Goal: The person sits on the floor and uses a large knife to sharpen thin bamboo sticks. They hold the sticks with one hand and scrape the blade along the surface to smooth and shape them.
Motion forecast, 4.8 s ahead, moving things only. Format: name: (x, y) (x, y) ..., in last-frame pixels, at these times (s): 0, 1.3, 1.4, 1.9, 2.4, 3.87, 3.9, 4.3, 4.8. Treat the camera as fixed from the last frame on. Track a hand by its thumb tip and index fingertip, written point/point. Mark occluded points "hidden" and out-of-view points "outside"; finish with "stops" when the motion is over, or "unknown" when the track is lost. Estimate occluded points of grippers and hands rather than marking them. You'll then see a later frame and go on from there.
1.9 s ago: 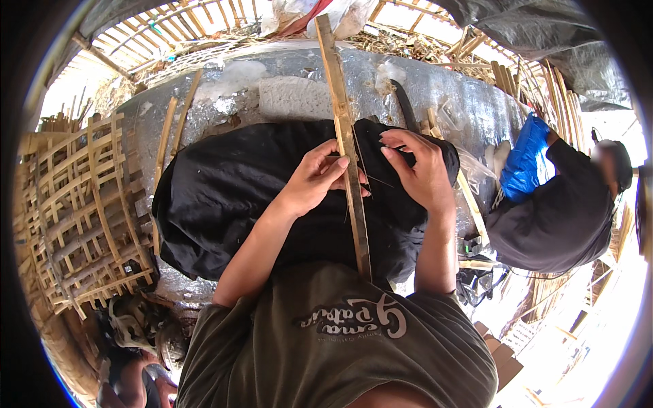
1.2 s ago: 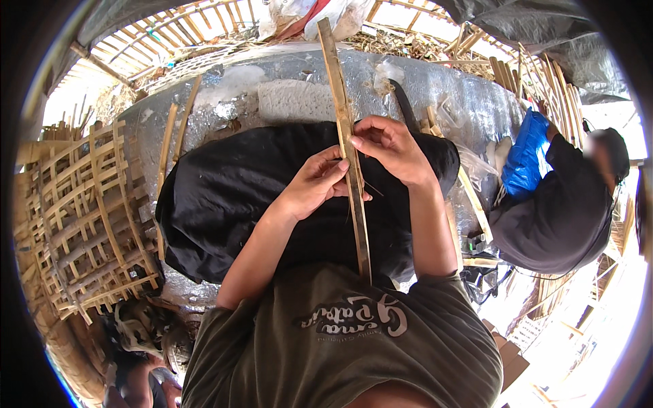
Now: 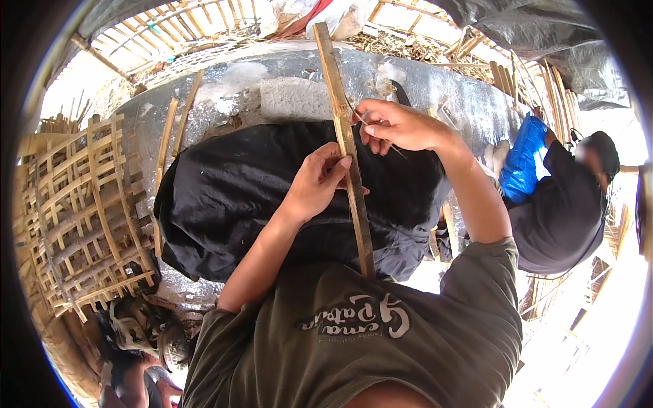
long flat bamboo stick: (347, 149) (316, 149) (312, 148) (313, 140) (320, 140) (305, 153) (305, 152) (274, 148) (240, 158)
left hand: (351, 158)/(356, 160) (321, 171)/(328, 173) (317, 172)/(324, 174) (323, 176)/(330, 180) (327, 176)/(337, 178) (313, 175)/(319, 178) (312, 175)/(318, 179) (269, 149)/(281, 146) (228, 126)/(237, 117)
right hand: (365, 129)/(355, 123) (360, 10)/(359, 13) outside (288, 68)/(307, 60) (307, 63)/(312, 72) (345, 34)/(349, 34) (345, 31)/(349, 31) (364, 27)/(373, 28) (438, 164)/(441, 158)

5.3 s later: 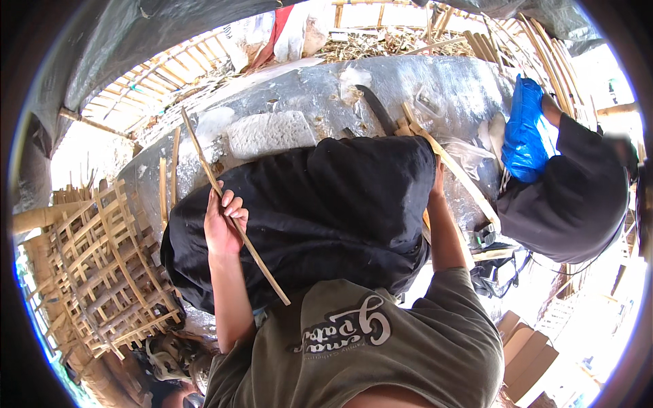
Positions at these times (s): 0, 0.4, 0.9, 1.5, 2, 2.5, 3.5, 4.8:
long flat bamboo stick: (227, 207) (233, 200) (238, 200) (242, 200) (252, 183) (255, 186) (279, 187) (247, 181)
large curved knife: (383, 114) (383, 114) (383, 114) (385, 115) (387, 113) (416, 110) (254, 143) (327, 85)
left hand: (212, 190)/(220, 182) (221, 185)/(228, 175) (227, 185)/(234, 176) (232, 188)/(240, 180) (249, 180)/(263, 180) (250, 184)/(269, 185) (271, 197)/(297, 204) (237, 203)/(276, 205)
right hand: (412, 169)/(420, 150) (414, 178)/(424, 157) (405, 174)/(413, 156) (414, 187)/(416, 170) (416, 166)/(415, 153) (434, 147)/(433, 147) (328, 163)/(340, 148) (414, 135)/(426, 124)

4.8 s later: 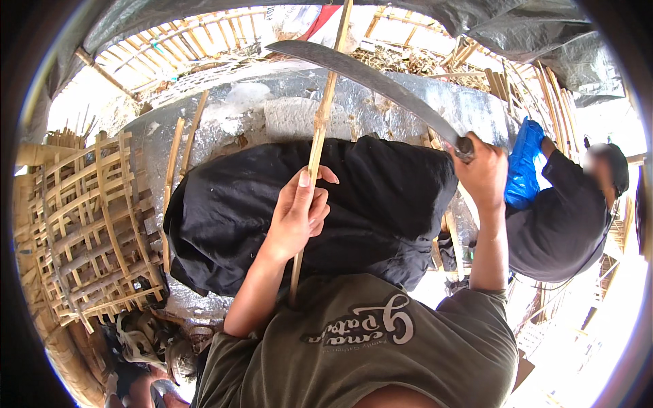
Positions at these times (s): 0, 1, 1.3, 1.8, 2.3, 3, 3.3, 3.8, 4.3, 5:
long flat bamboo stick: (316, 151) (290, 153) (291, 154) (292, 155) (288, 155) (285, 161) (280, 163) (301, 158) (303, 160) (317, 168)
large curved knife: (388, 88) (428, 105) (430, 105) (432, 105) (421, 106) (391, 122) (395, 122) (402, 120) (404, 120) (411, 120)
left hand: (306, 169)/(335, 182) (282, 166)/(313, 174) (282, 167)/(313, 175) (283, 166)/(314, 174) (287, 174)/(306, 170) (278, 173)/(313, 178) (282, 177)/(303, 178) (301, 178)/(323, 180) (307, 179)/(318, 177) (319, 190)/(329, 190)
right hand: (454, 147)/(464, 141) (515, 168)/(517, 151) (518, 168)/(520, 153) (520, 168)/(522, 153) (507, 168)/(509, 154) (471, 174)/(472, 157) (478, 170)/(479, 155) (459, 173)/(469, 160) (456, 174)/(464, 165) (480, 163)/(481, 153)

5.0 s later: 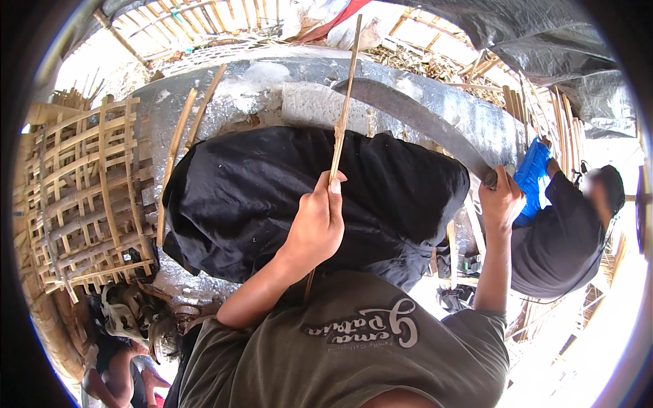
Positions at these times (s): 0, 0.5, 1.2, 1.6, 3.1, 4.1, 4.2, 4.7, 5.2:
long flat bamboo stick: (336, 158) (336, 155) (344, 155) (350, 153) (372, 173) (368, 166) (371, 170) (364, 164) (362, 181)
large curved knife: (431, 124) (424, 112) (435, 99) (439, 95) (359, 124) (354, 124) (367, 104) (366, 74) (508, 58)
left hand: (336, 181)/(344, 182) (338, 179)/(344, 182) (344, 185)/(357, 189) (346, 190)/(360, 190) (364, 187)/(368, 198) (359, 184)/(364, 196) (362, 189)/(366, 202) (361, 188)/(360, 198) (358, 203)/(361, 207)
right hand: (492, 177)/(495, 168) (491, 165)/(494, 154) (507, 132)/(506, 117) (507, 126)/(510, 112) (455, 151)/(459, 135) (448, 141)/(454, 130) (459, 130)/(465, 118) (448, 122)/(453, 108) (508, 78)/(514, 79)

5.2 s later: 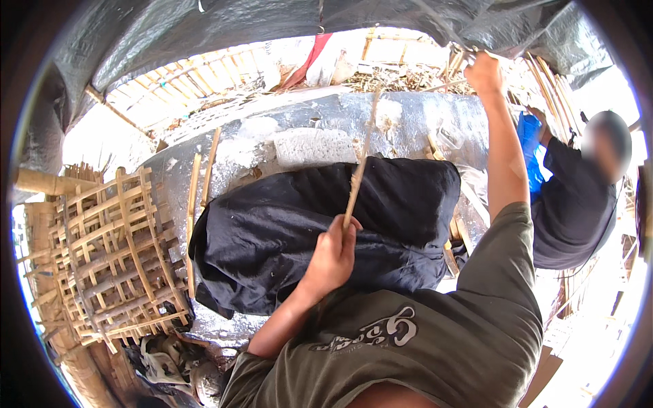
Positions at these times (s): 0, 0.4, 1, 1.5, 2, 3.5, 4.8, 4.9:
long flat bamboo stick: (352, 204) (320, 191) (301, 182) (314, 180) (312, 185) (301, 182) (310, 189) (308, 190)
large curved knife: (459, 46) (431, 43) (324, 75) (274, 138) (283, 140) (286, 103) (283, 127) (282, 124)
left hand: (352, 224)/(357, 227) (330, 200)/(333, 201) (301, 186)/(310, 191) (314, 193)/(317, 197) (313, 196)/(314, 201) (309, 202)/(303, 202) (313, 210)/(307, 209) (313, 211)/(307, 210)
right hand: (465, 65)/(472, 63) (447, 64)/(450, 58) (374, 111)/(381, 108) (361, 150)/(361, 136) (368, 135)/(366, 121) (370, 109)/(370, 89) (373, 113)/(371, 97) (369, 117)/(367, 101)

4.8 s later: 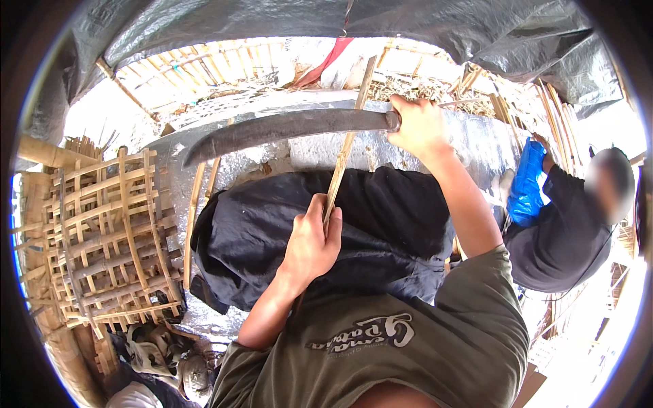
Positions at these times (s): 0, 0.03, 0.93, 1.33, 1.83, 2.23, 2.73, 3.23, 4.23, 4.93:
long flat bamboo stick: (334, 188) (332, 189) (337, 184) (332, 174) (309, 185) (299, 182) (301, 191) (314, 186) (326, 186) (323, 182)
large curved knife: (308, 121) (307, 118) (314, 136) (329, 79) (398, 71) (412, 71) (409, 141) (282, 213) (273, 171) (284, 116)
left hand: (335, 209)/(328, 208) (334, 210)/(328, 209) (337, 208)/(330, 204) (334, 198)/(329, 201) (305, 195)/(311, 194) (290, 199)/(310, 192) (293, 201)/(315, 220) (303, 186)/(319, 214) (316, 180)/(327, 206) (316, 173)/(325, 197)
right hand: (399, 121)/(400, 105) (395, 125)/(394, 108) (399, 119)/(401, 107) (407, 110)/(409, 101) (424, 127)/(430, 128) (427, 136)/(439, 135) (410, 160)/(424, 158) (375, 207)/(377, 196) (370, 171)/(368, 161) (374, 131)/(371, 124)

